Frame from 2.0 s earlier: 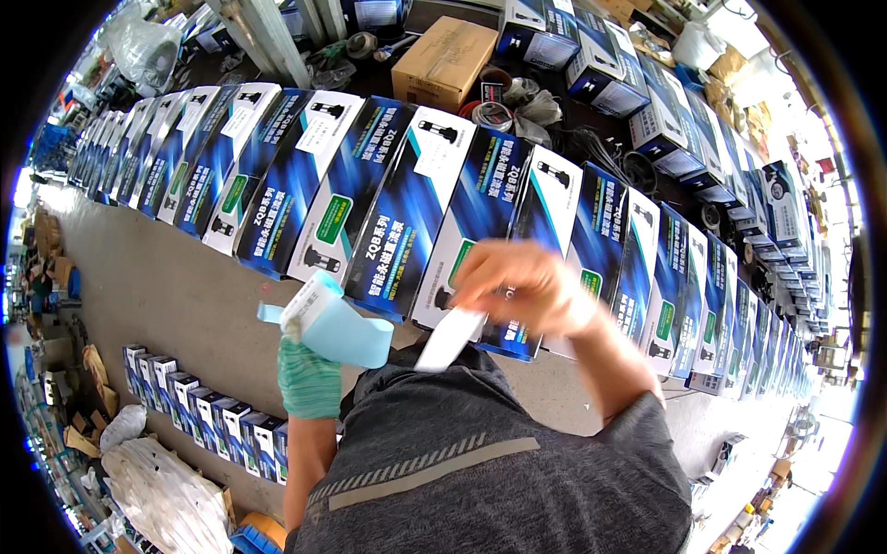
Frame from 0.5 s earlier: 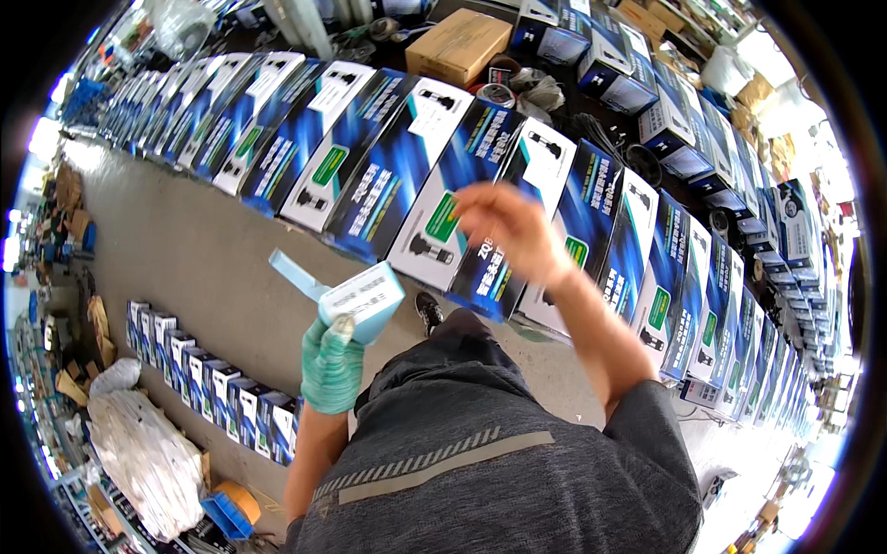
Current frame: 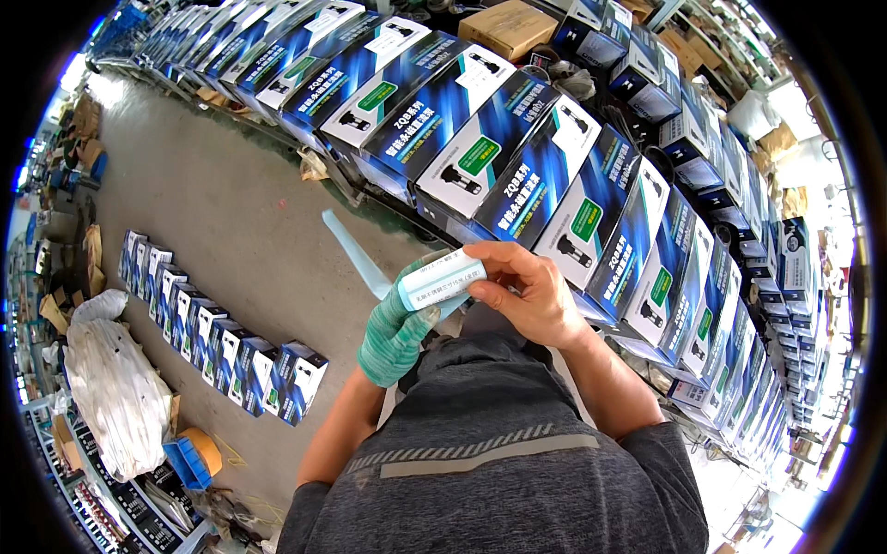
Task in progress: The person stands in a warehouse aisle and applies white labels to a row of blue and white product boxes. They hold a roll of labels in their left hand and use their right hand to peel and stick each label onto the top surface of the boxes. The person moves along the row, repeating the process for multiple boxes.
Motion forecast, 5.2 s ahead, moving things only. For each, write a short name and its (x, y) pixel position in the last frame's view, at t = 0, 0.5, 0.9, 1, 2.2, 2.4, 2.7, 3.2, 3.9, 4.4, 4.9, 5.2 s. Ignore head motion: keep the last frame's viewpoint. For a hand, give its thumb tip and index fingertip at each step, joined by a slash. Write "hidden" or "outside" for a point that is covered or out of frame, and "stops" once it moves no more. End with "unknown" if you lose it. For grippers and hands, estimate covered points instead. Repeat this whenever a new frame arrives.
roll of labels with light blue backing: (439, 281) (489, 284) (521, 281) (498, 276) (531, 306) (559, 302) (613, 318) (614, 379) (582, 383) (603, 388) (632, 388) (663, 373)
white printed label: (438, 270) (479, 276) (526, 322) (544, 339) (632, 206) (650, 205) stops
white printed label: hidden hidden hidden hidden hidden hidden (583, 301) (608, 368) (712, 307) (694, 260) stops
left hand: (439, 311)/(437, 261) (462, 285)/(483, 275) (475, 278)/(500, 270) (475, 274)/(501, 269) (527, 323)/(519, 298) (554, 331)/(550, 304) (597, 345)/(593, 314) (600, 385)/(608, 360) (575, 401)/(570, 368) (597, 411)/(585, 382) (633, 406)/(620, 381) (662, 396)/(656, 369)
right hand: (473, 290)/(468, 251) (525, 300)/(521, 288) (570, 335)/(570, 329) (598, 342)/(601, 334) (648, 191)/(639, 183) (658, 190)/(652, 177) (642, 325)/(650, 292) (638, 388)/(638, 384) (716, 297)/(715, 290) (694, 253)/(691, 244) (702, 241)/(695, 233) (723, 292)/(715, 279)

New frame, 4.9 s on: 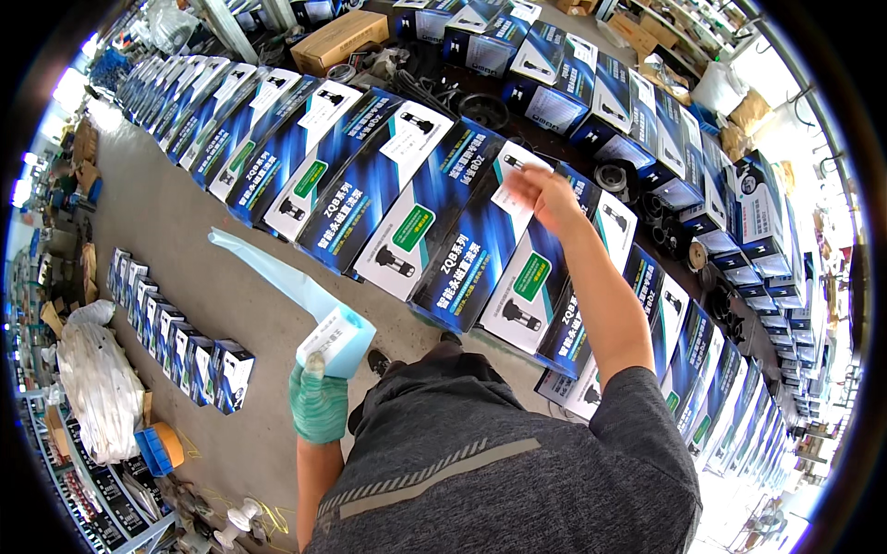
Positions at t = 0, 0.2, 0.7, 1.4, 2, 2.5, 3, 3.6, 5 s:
roll of labels with light blue backing: (335, 341) (366, 322) (389, 325) (374, 316) (401, 344) (423, 343) (486, 376) (510, 463) (522, 455)
white printed label: hidden hidden (390, 308) (502, 345) (607, 245) (598, 244) (613, 243) stops
white printed label: hidden hidden hidden hidden hidden hidden hidden (514, 469) (667, 327)
left hand: (315, 356)/(327, 332) (359, 350)/(358, 316) (385, 359)/(389, 317) (346, 319)/(374, 303) (373, 348)/(390, 331) (399, 350)/(409, 331) (479, 405)/(481, 362) (503, 478)/(506, 445) (511, 471)/(510, 445)
right hand: (530, 173)/(523, 167) (484, 205)/(472, 193) (423, 331)/(414, 305) (542, 327)/(539, 322) (610, 234)/(607, 226) (617, 225)/(606, 221) (541, 394)/(542, 345) (544, 471)/(542, 466) (663, 318)/(662, 304)

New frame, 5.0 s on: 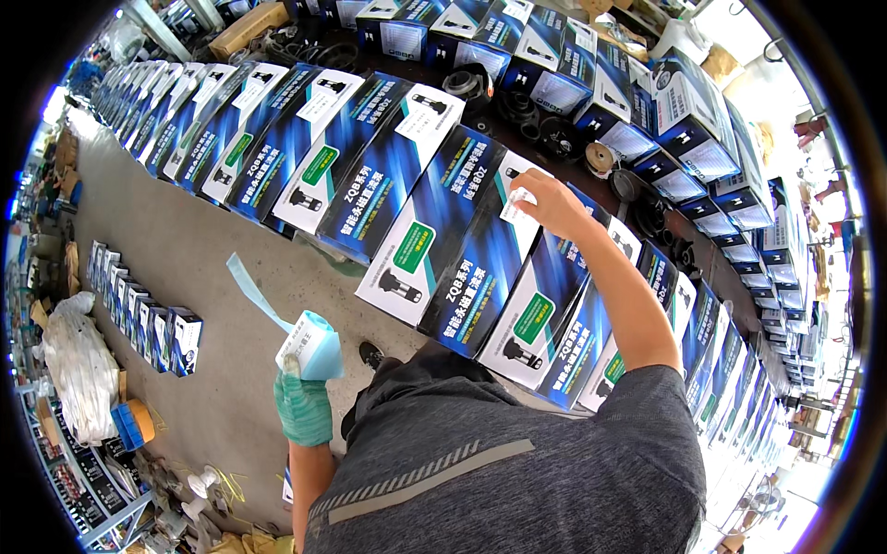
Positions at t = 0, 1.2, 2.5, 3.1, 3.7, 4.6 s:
roll of labels with light blue backing: (310, 346) (400, 341) (388, 327) (415, 333) (506, 404) (496, 432)
white printed label: hidden (395, 336) (624, 283) (616, 275) stops
left hand: (285, 356)/(303, 336) (403, 368)/(395, 322) (362, 328)/(379, 308) (393, 342)/(406, 319) (493, 421)/(498, 382) (471, 439)/(496, 420)
right hand: (521, 203)/(515, 187) (438, 345)/(426, 314) (627, 274)/(626, 267) (624, 265)/(613, 262) (534, 424)/(545, 383) (558, 511)/(559, 517)

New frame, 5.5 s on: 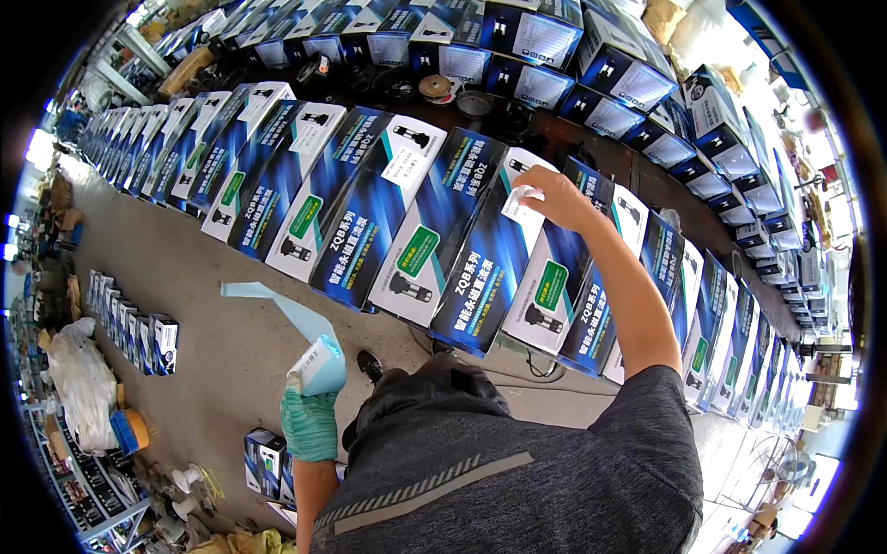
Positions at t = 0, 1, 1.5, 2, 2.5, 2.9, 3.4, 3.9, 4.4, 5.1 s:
roll of labels with light blue backing: (317, 367) (390, 357) (396, 394) (397, 451) (373, 455) (429, 458) (461, 453) (528, 414) (567, 420) (512, 396)
white printed label: hidden hidden (395, 392) (405, 490) (630, 309) (625, 254) (628, 244) stops
white printed label: hidden hidden hidden hidden hidden hidden hidden hidden (566, 414) (609, 446)
left hand: (287, 374)/(308, 359) (388, 383)/(387, 353) (395, 416)/(396, 388) (355, 461)/(397, 421) (361, 475)/(360, 449) (425, 481)/(416, 454) (464, 475)/(449, 449) (529, 445)/(517, 415) (561, 438)/(556, 407) (489, 408)/(500, 382)
right hand: (525, 199)/(517, 185) (424, 357)/(410, 318) (429, 404)/(420, 394) (440, 483)/(426, 491) (639, 288)/(633, 278) (627, 237)/(620, 229) (634, 224)/(631, 209) (623, 296)/(615, 271) (596, 419)/(595, 409) (633, 433)/(637, 435)

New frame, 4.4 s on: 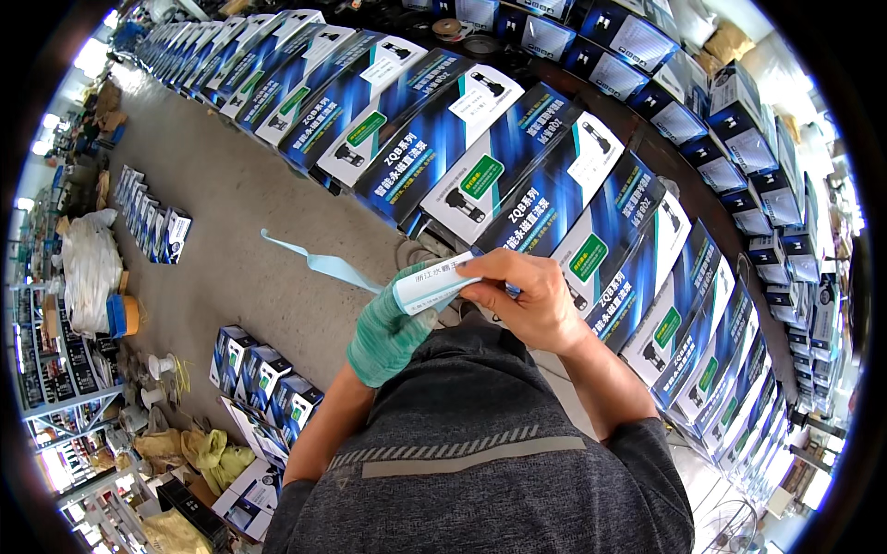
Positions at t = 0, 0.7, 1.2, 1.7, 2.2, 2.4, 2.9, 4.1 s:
roll of labels with light blue backing: (437, 284) (408, 269) (403, 278) (422, 284) (494, 307) (479, 305) (356, 374) (444, 415)
white printed label: (434, 274) (469, 322) (668, 258) (665, 246) stops
left hand: (432, 313)/(435, 275) (373, 263)/(404, 255) (368, 274)/(389, 269) (389, 281)/(406, 274) (481, 325)/(497, 282) (472, 335)/(473, 293) (373, 402)/(367, 369) (398, 410)/(431, 384)
right hand: (470, 294)/(462, 270) (517, 332)/(515, 328) (678, 251)/(675, 246) (677, 238)/(679, 220) (690, 207)/(687, 198) (578, 258)/(569, 236) (375, 367)/(339, 343) (481, 453)/(471, 460)

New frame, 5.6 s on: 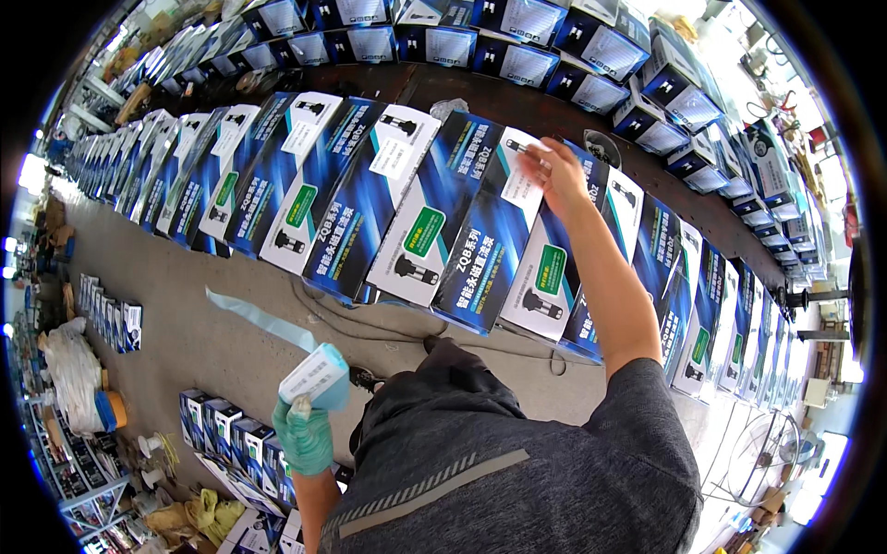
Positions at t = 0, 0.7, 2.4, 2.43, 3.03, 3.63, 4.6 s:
roll of labels with light blue backing: (315, 377) (392, 416) (492, 437) (494, 436) (580, 407) (591, 397) (554, 402)
white printed label: hidden (396, 388) (619, 219) stops
white printed label: hidden hidden hidden hidden hidden (588, 392) (680, 265)
left hand: (298, 400)/(302, 371) (396, 442)/(389, 400) (484, 463)/(473, 429) (485, 463)/(475, 429) (563, 429)/(557, 402) (558, 416)/(562, 379) (552, 424)/(536, 401)
right hand: (534, 152)/(530, 143) (426, 419)/(408, 405) (618, 196)/(612, 179) (616, 196)/(610, 178) (622, 397)/(618, 374) (623, 401)/(628, 406) (683, 254)/(680, 247)

